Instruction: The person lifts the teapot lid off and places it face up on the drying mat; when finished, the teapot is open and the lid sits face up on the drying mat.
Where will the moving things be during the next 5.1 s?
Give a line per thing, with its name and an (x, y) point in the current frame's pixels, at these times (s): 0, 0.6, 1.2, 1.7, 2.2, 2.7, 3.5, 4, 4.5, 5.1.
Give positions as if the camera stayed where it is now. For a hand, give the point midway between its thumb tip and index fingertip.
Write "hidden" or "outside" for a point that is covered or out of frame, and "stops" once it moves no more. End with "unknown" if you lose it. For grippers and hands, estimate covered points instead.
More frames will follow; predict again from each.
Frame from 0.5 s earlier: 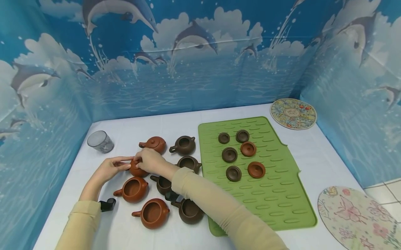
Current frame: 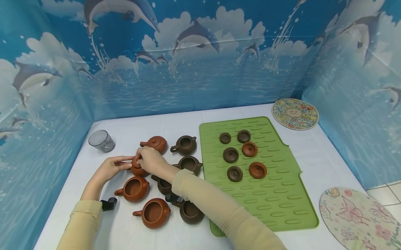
small red clay teapot lid: (138, 162) (176, 149) (220, 132) (264, 130) (265, 137) stops
left hand: (140, 162) (140, 161) (141, 162) (140, 161) (140, 161) (140, 162) (144, 142) (152, 139) stops
right hand: (144, 161) (162, 146) (228, 127) (273, 124) (274, 130) (274, 128) (214, 122) (167, 135) (158, 139) (159, 140)

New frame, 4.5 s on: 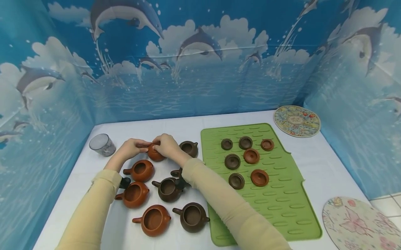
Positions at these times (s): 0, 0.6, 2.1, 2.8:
small red clay teapot lid: (155, 147) (155, 147) (263, 149) (276, 160)
right hand: (159, 145) (160, 146) (271, 145) (286, 153)

